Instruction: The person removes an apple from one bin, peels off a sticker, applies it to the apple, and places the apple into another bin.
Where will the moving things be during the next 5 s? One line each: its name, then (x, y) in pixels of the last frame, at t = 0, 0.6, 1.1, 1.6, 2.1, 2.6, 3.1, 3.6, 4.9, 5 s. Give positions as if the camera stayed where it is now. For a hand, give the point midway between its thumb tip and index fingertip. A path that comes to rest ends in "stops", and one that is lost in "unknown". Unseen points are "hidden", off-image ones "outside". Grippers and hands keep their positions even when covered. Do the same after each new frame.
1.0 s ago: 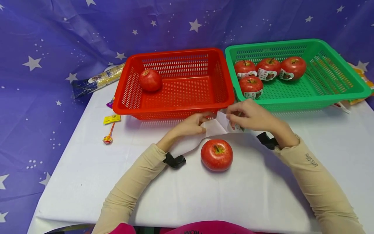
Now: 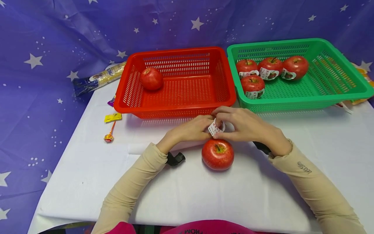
red apple: (218, 155) (218, 155) (218, 155) (218, 155) (219, 154) (219, 136) (218, 133) (218, 133) stops
white printed fruit sticker: (217, 127) (217, 120) (211, 130) (217, 123) (230, 109) (226, 112) (221, 129) (221, 129) (219, 135) (219, 134)
long white sticker backing strip: (188, 143) (187, 143) (188, 146) (187, 144) (183, 131) stops
left hand: (215, 133) (217, 128) (212, 133) (212, 130) (221, 153) (219, 127) (220, 133) (219, 130) (220, 134) (219, 135)
right hand: (216, 133) (217, 125) (204, 133) (209, 127) (226, 118) (226, 119) (224, 128) (223, 129) (227, 139) (234, 139)

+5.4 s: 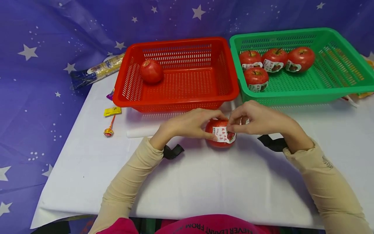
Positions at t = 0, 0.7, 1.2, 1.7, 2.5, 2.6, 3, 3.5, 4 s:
red apple: (220, 133) (224, 141) (253, 143) (295, 58) (281, 79) stops
white printed fruit sticker: (224, 135) (225, 146) (260, 159) (293, 69) (284, 87) (283, 87) (282, 88) (280, 88) hidden
left hand: (221, 131) (232, 123) (252, 74) (252, 79) (252, 79) (252, 79) (257, 82) (201, 58) (131, 87)
right hand: (230, 131) (221, 140) (247, 144) (294, 58) (277, 77) stops

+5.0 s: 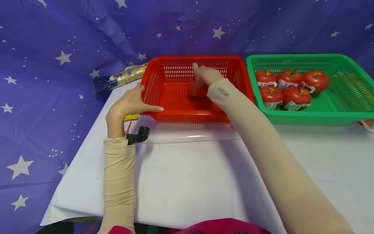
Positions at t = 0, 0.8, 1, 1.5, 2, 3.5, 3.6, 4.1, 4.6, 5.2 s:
red apple: (199, 88) (194, 87) (207, 109) (222, 153) (224, 151) (237, 157) stops
white printed fruit sticker: (266, 130) (266, 130) (266, 130) (266, 130) (266, 130) (247, 134) (247, 135) (246, 135) (245, 135) (255, 131)
long white sticker backing strip: (202, 134) (202, 134) (202, 134) (202, 134) (202, 134) (188, 147) (187, 146) (182, 145) stops
left hand: (154, 99) (155, 106) (156, 106) (156, 106) (190, 107) (233, 134) (235, 135) (241, 129) (241, 129) (238, 128)
right hand: (191, 79) (189, 89) (200, 111) (219, 156) (227, 159) (248, 135) (248, 136) (244, 141) (241, 139) (254, 132)

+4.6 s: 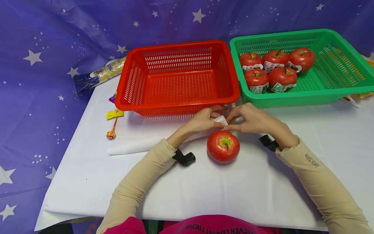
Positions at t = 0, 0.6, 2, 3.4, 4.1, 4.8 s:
red apple: (223, 147) (223, 147) (224, 132) (223, 134) (222, 134) (225, 135)
white printed fruit sticker: (230, 124) (240, 119) (243, 110) (230, 136) (225, 133) (229, 136)
long white sticker backing strip: (168, 140) (168, 138) (158, 141) stops
left hand: (226, 118) (223, 118) (231, 131) (224, 139) (227, 136) (230, 132)
right hand: (226, 128) (238, 120) (237, 111) (218, 126) (217, 116) (220, 120)

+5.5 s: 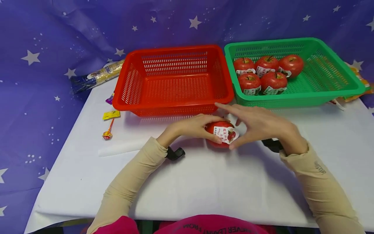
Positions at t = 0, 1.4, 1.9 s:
white printed fruit sticker: (226, 135) (222, 142) (222, 142)
left hand: (224, 132) (222, 139) (222, 140)
right hand: (224, 128) (222, 137) (222, 138)

